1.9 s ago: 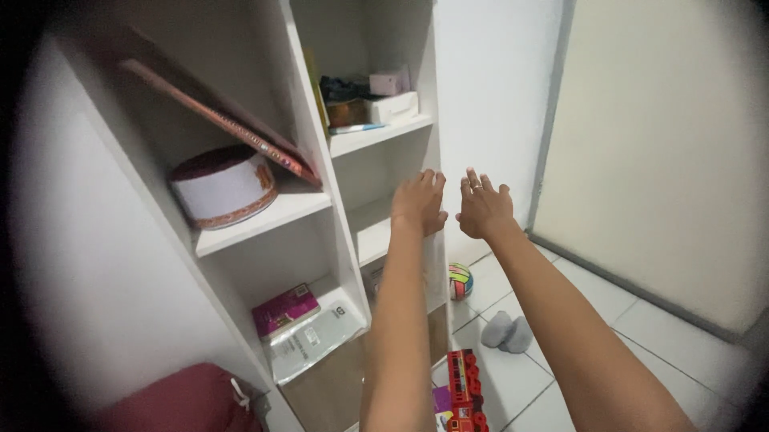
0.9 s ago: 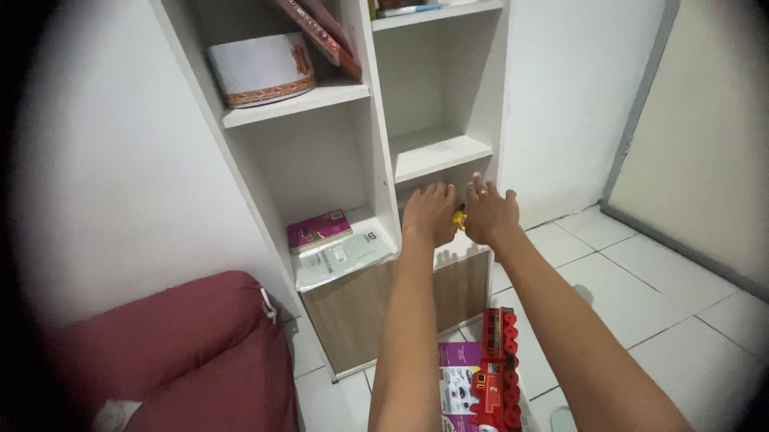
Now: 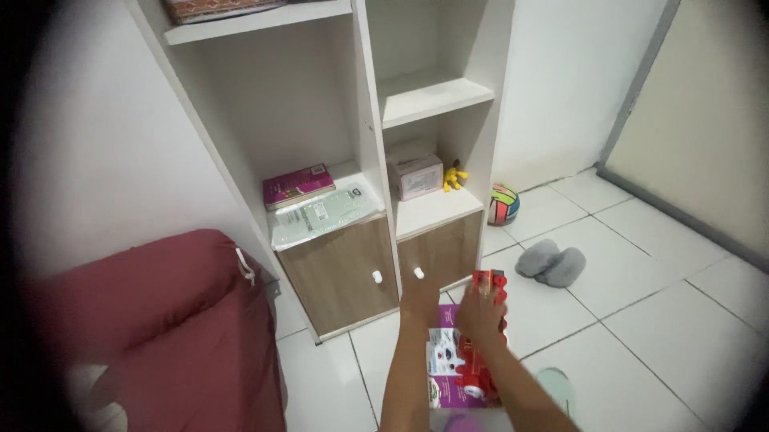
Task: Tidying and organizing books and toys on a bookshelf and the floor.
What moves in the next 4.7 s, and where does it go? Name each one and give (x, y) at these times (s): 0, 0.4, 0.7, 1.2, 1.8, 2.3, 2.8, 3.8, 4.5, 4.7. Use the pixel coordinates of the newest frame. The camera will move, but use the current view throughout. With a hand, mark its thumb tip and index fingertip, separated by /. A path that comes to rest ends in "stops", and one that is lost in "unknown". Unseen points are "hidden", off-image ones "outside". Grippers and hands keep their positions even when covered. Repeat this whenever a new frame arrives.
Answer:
red toy train: (488, 340) (492, 330) (486, 325) (494, 328) (548, 326) (558, 309) stops
small magenta rabbit book: (298, 186) (298, 186) (298, 186) (298, 186) (298, 186) (298, 186) (298, 186) (290, 185) (292, 157) (302, 133)
left hand: (430, 295)/(429, 295) (427, 322)/(424, 304) (445, 335)/(443, 319) (501, 350)/(481, 340) (574, 348)/(557, 340) (535, 320)/(532, 306) (438, 246)/(436, 236) (328, 242)/(310, 214) (318, 242)/(318, 220) (320, 226)/(321, 207)
right hand: (463, 310)/(475, 282) (466, 359)/(505, 330) (463, 356)/(506, 328) (499, 349)/(521, 344) (563, 354)/(586, 347) (524, 319)/(537, 298) (427, 258)/(433, 235) (288, 195)/(320, 186) (305, 157)/(318, 164) (320, 139)/(326, 132)

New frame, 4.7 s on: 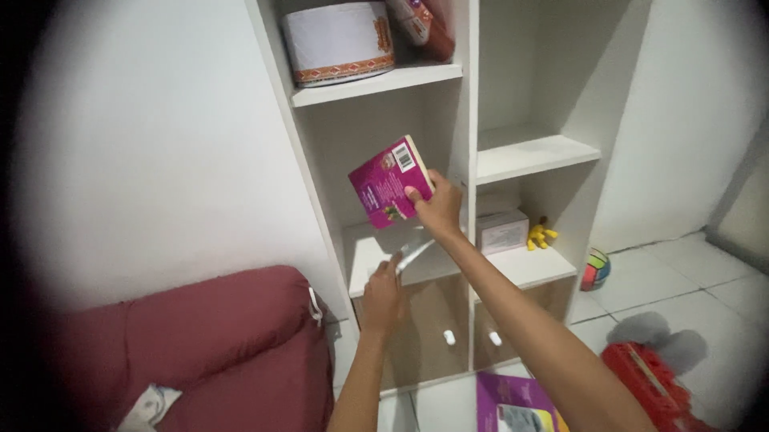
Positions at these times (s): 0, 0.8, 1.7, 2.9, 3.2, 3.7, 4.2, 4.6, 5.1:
large purple and orange book: (517, 407) (517, 407) (517, 407) (517, 407) (517, 407) (517, 407) (517, 407) (517, 407) outside
small magenta rabbit book: (392, 182) (437, 262) (509, 321) (726, 421) outside outside stops
clear plastic sleeve: (412, 253) (419, 221) (504, 252) outside outside stops
left hand: (398, 272)/(401, 254) (400, 262)/(423, 252) (494, 315)/(491, 301) outside/(753, 416) outside outside/(750, 412) (533, 358)/(534, 340) (477, 409)/(463, 399) outside
right hand: (408, 189)/(414, 183) (478, 293)/(469, 278) (531, 329)/(533, 276) outside/(724, 430) outside outside (530, 357)/(537, 341) (539, 402)/(551, 399) (563, 418)/outside

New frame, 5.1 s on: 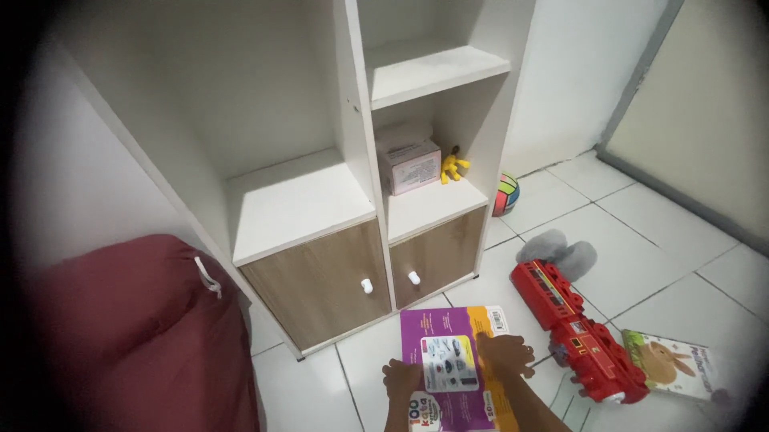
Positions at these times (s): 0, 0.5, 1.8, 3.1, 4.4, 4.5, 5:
large purple and orange book: (457, 367) (468, 359) (294, 154) (264, 264) (299, 137) (302, 139) (305, 110)
left hand: (424, 364)/(396, 367) (425, 356)/(394, 364) (336, 228)/(311, 189) (251, 262)/(211, 234) (325, 201)/(303, 177) (331, 189)/(301, 160) (336, 168)/(302, 129)
right hand: (478, 337)/(517, 349) (498, 346)/(507, 347) (340, 201)/(365, 217) (336, 311)/(338, 292) (341, 267)/(329, 241) (333, 251)/(324, 217) (351, 221)/(354, 180)

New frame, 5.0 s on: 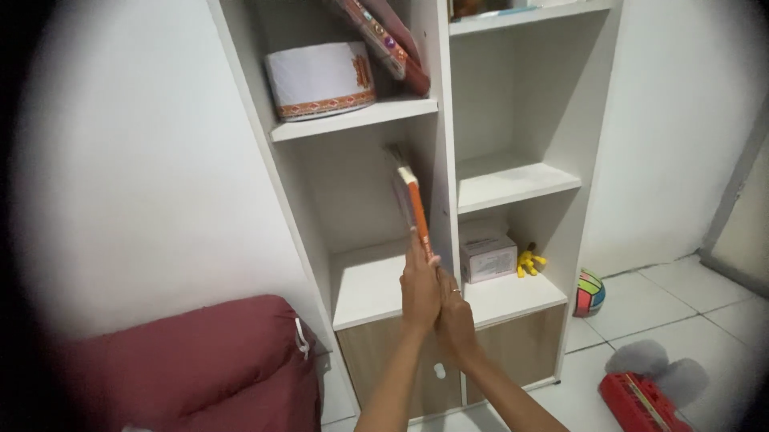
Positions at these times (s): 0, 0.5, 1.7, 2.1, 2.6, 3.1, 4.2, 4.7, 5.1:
large purple and orange book: (415, 214) (423, 210) (428, 229) stops
small magenta rabbit book: hidden hidden outside outside outside outside outside outside (702, 353)
left hand: (433, 257)/(411, 227) (453, 274)/(429, 229) (523, 308)/(528, 273) (582, 339)/(597, 305) (696, 390)/(709, 358) outside outside outside/(750, 405) (642, 328)/(641, 338)
right hand: (437, 301)/(442, 268) (443, 291)/(441, 273) (509, 321)/(523, 293) (556, 336)/(580, 308) (677, 363)/(698, 352) outside outside outside (751, 361)/(738, 361)

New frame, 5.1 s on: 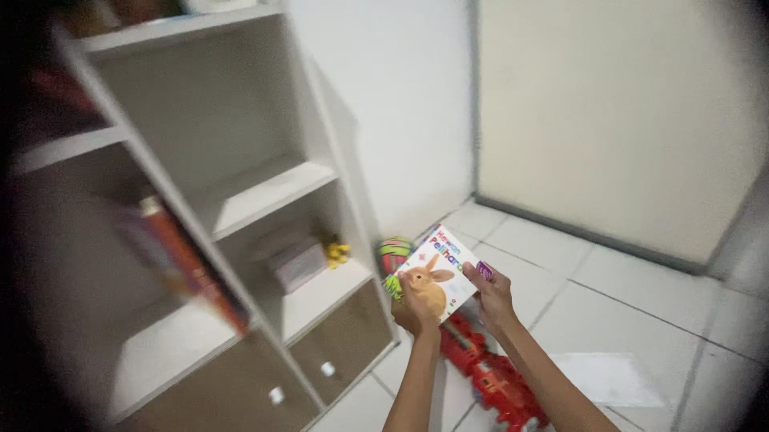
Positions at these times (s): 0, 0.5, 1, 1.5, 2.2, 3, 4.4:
small magenta rabbit book: (437, 275) (260, 296) (138, 312) (143, 282) (169, 269) (154, 283) hidden
left hand: (402, 272)/(411, 278) (216, 314)/(244, 311) (187, 344)/(154, 321) (216, 318)/(161, 299) (194, 307)/(173, 284) (275, 265)/(261, 250) (513, 237)/(528, 208)
right hand: (468, 267)/(464, 270) (283, 328)/(293, 319) (161, 324)/(167, 303) (165, 305)/(169, 292) (193, 331)/(188, 296) (276, 281)/(266, 252) (494, 227)/(509, 195)

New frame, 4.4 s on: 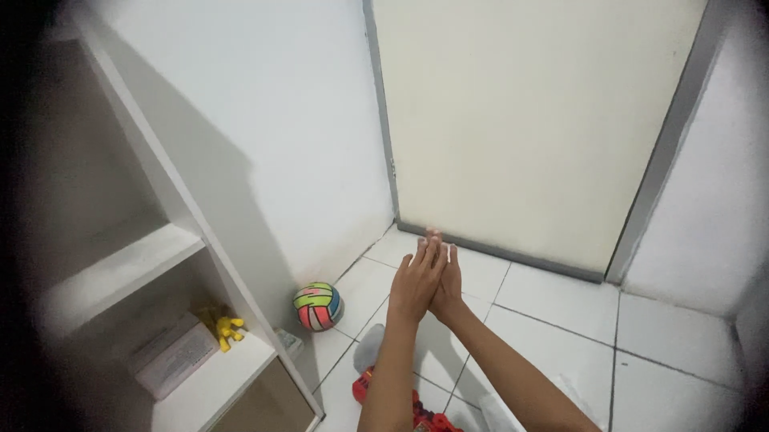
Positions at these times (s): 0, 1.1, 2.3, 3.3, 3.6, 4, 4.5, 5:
colorful baby board book: hidden outside outside outside (534, 401) (469, 357) (456, 385) (454, 380)
left hand: (432, 279)/(443, 246) (510, 331)/(530, 288) outside (536, 397)/(510, 358) (490, 329)/(449, 283) (432, 341)/(427, 321) (397, 332)/(402, 328) (393, 345)/(400, 328)
right hand: (412, 269)/(422, 234) (513, 299)/(529, 266) outside (556, 406)/(549, 391) (528, 317)/(530, 301) (501, 277)/(509, 270) (493, 316)/(496, 302) (502, 339)/(498, 333)

